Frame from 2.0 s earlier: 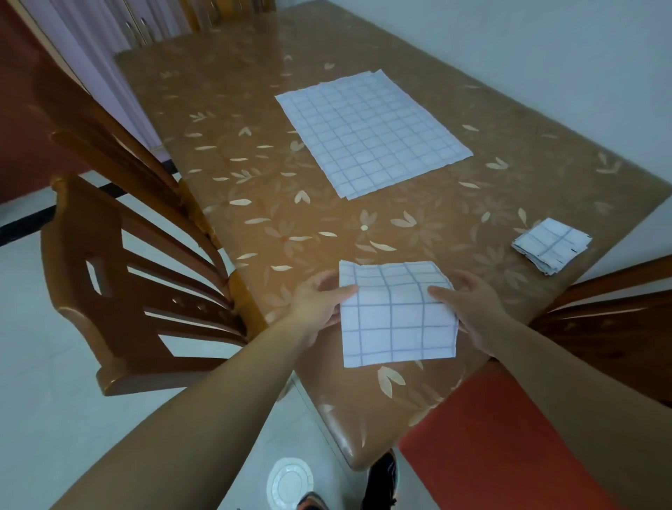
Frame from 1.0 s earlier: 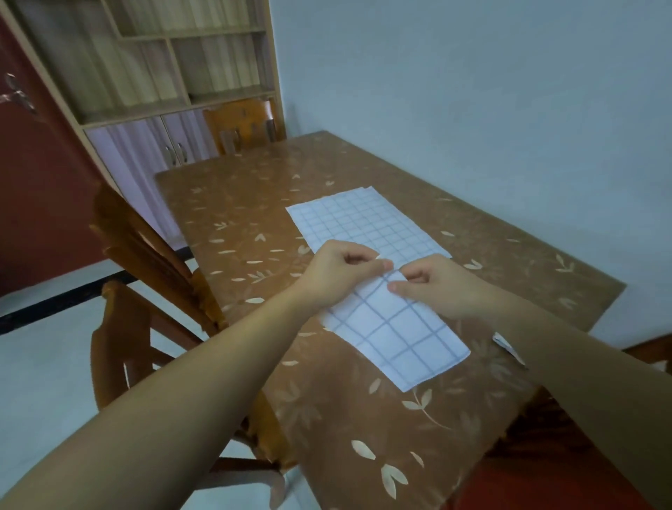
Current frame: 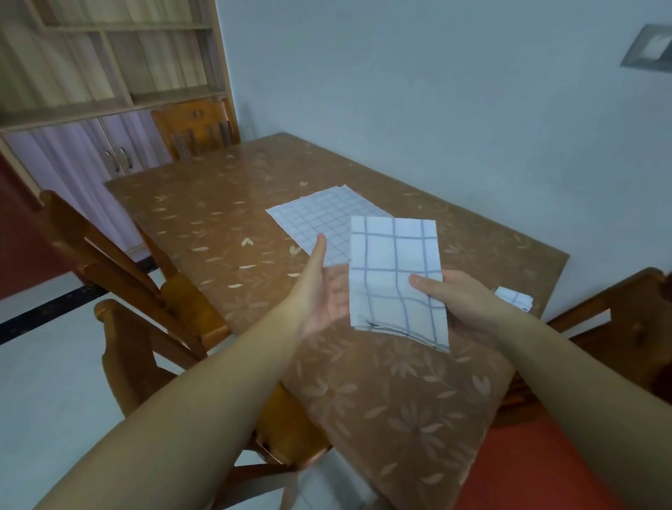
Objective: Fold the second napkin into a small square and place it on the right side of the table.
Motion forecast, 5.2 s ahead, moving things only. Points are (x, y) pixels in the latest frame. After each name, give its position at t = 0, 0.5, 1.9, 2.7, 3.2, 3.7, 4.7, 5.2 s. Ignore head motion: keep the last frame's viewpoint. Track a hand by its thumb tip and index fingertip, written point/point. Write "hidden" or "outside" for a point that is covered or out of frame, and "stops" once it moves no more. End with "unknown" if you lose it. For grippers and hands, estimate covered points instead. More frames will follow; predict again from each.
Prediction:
white checked napkin: (397, 280) (422, 317) (435, 301) (446, 290) (453, 306) (471, 282) (423, 297) (402, 322)
left hand: (331, 237)/(366, 268) (403, 301)/(413, 300) (412, 299)/(415, 297) (445, 317)/(449, 312) (442, 309)/(457, 306) (470, 320)/(469, 315) (403, 299)/(410, 320) (386, 294)/(395, 314)
right hand: (401, 278)/(397, 291) (457, 323)/(436, 323) (472, 301)/(468, 281) (469, 297)/(456, 316) (465, 321)/(455, 343) (467, 305)/(493, 339) (429, 326)/(422, 333) (397, 322)/(393, 333)

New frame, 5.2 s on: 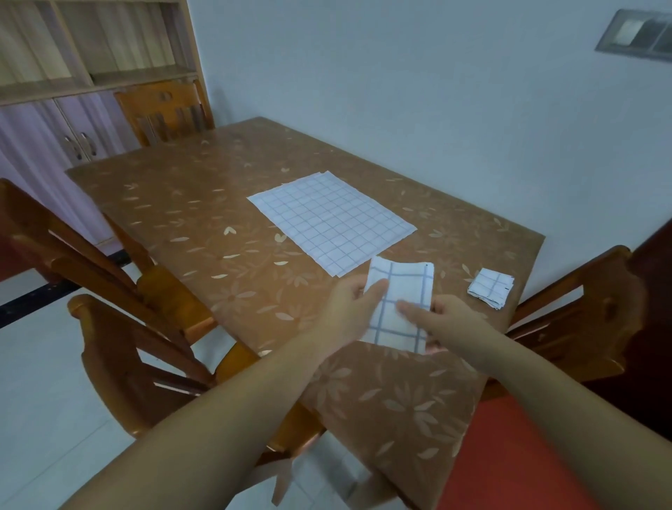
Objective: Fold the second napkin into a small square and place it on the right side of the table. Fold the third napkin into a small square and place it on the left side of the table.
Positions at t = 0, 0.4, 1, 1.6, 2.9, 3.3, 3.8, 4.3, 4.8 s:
white checked napkin: (399, 304) (418, 330) (407, 378) (315, 329) (298, 334) (291, 330) stops
left hand: (384, 277)/(392, 296) (398, 289)/(374, 328) (382, 390)/(378, 396) (286, 339)/(290, 337) (271, 338)/(274, 328) (256, 309)/(255, 305) (209, 257)/(225, 243) (115, 256)/(143, 235) (167, 213)/(189, 197)
right hand: (396, 304)/(391, 315) (445, 289)/(446, 330) (437, 382)/(428, 395) (323, 366)/(318, 361) (320, 353)/(317, 351) (330, 337)/(323, 343) (253, 303)/(259, 313) (144, 311)/(163, 310) (191, 247)/(221, 246)

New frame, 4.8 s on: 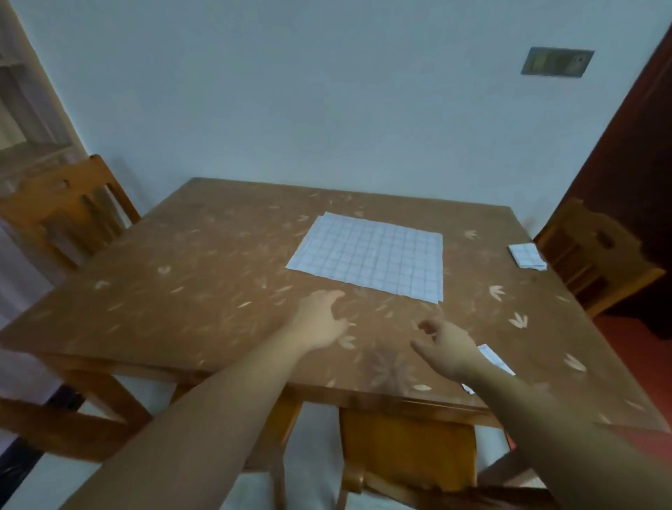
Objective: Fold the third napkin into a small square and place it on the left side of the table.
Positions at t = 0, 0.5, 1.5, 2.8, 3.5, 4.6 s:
white checked napkin: (371, 256) (371, 256) (368, 256) (373, 274) (370, 267) (338, 314)
left hand: (347, 317)/(343, 289) (375, 303)/(371, 284) (408, 295)/(403, 279) (388, 288)/(385, 290) (322, 231)/(325, 207) (296, 219)/(317, 214)
right hand: (410, 338)/(418, 322) (423, 311)/(428, 307) (421, 303)/(423, 290) (430, 294)/(421, 292) (422, 242)/(426, 244) (365, 293)/(376, 303)

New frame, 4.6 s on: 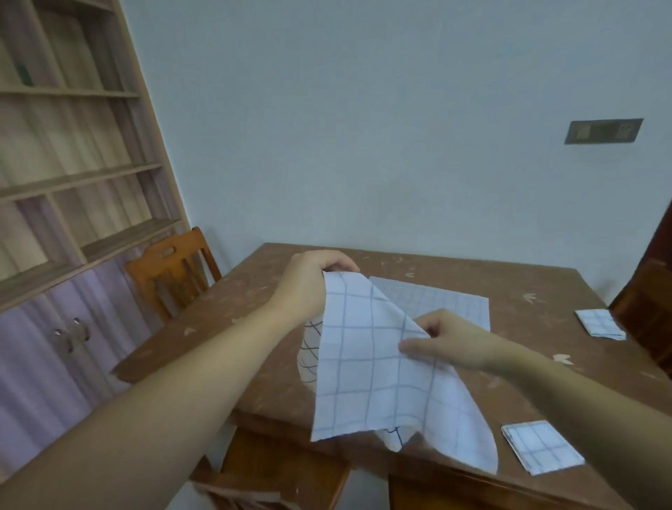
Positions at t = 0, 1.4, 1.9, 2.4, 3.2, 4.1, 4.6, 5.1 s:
white checked napkin: (383, 368) (388, 373) (364, 382) (358, 404) (398, 365) (354, 370) (386, 387) (398, 341)
left hand: (344, 281)/(359, 278) (370, 288)/(370, 285) unknown
right hand: (400, 344)/(410, 354) (438, 346)/(423, 389) (398, 376)/(384, 395) (431, 362)/(437, 376) (484, 323)/(482, 312) (376, 332)/(383, 347) (382, 308)/(395, 328) (443, 275)/(437, 279)

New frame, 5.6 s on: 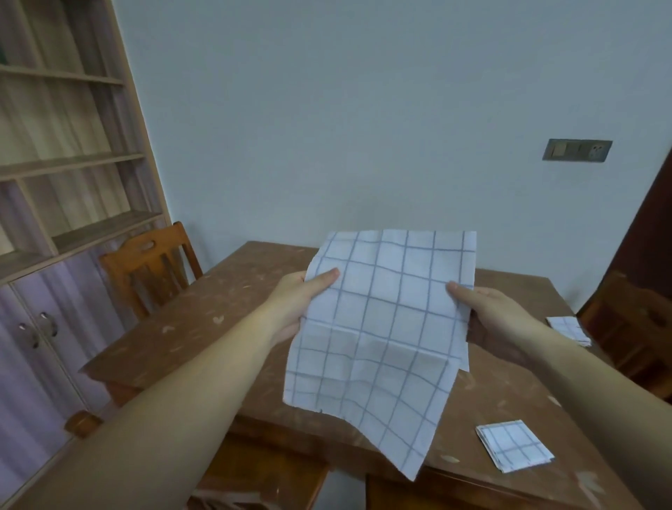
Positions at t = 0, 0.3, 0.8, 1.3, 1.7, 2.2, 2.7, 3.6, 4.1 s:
white checked napkin: (383, 336) (388, 392) (369, 377) (385, 378) (391, 358) (371, 355) (354, 355) (365, 345) (352, 381)
left hand: (339, 276)/(344, 283) (344, 313)/(347, 317) (336, 315)/(342, 315) (330, 316)/(321, 304) (332, 310)/(324, 276) (303, 301)/(297, 267) (298, 304)/(300, 289) (292, 313)/(293, 312) (356, 301)/(357, 308)
right hand: (446, 285)/(430, 300) (435, 312)/(430, 327) (429, 353)/(431, 353) (454, 315)/(451, 297) (456, 303)/(472, 280) (439, 308)/(443, 293) (438, 314)/(431, 304) (448, 293)/(447, 301) (388, 332)/(403, 337)

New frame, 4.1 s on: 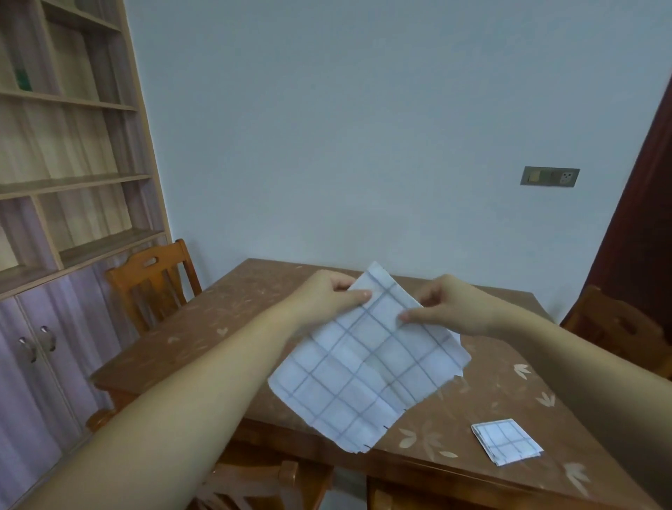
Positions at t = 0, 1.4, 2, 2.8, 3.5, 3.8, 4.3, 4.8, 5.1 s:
white checked napkin: (368, 360) (384, 322) (393, 324) (406, 313) (406, 366) (397, 348) (397, 361) (416, 359) (400, 346)
left hand: (369, 293)/(370, 299) (351, 278)/(356, 290) (348, 311)/(355, 306) (343, 270)/(358, 294) (384, 317)/(390, 322) (375, 297)/(378, 294) (385, 301)/(385, 305) (392, 308)/(386, 319) (387, 276)/(383, 291)
right hand: (397, 317)/(408, 322) (416, 320)/(403, 323) (431, 316)/(414, 312) (452, 301)/(433, 298) (410, 309)/(407, 314) (418, 305)/(418, 306) (417, 304)/(418, 310) (417, 304)/(416, 321) (406, 304)/(424, 330)

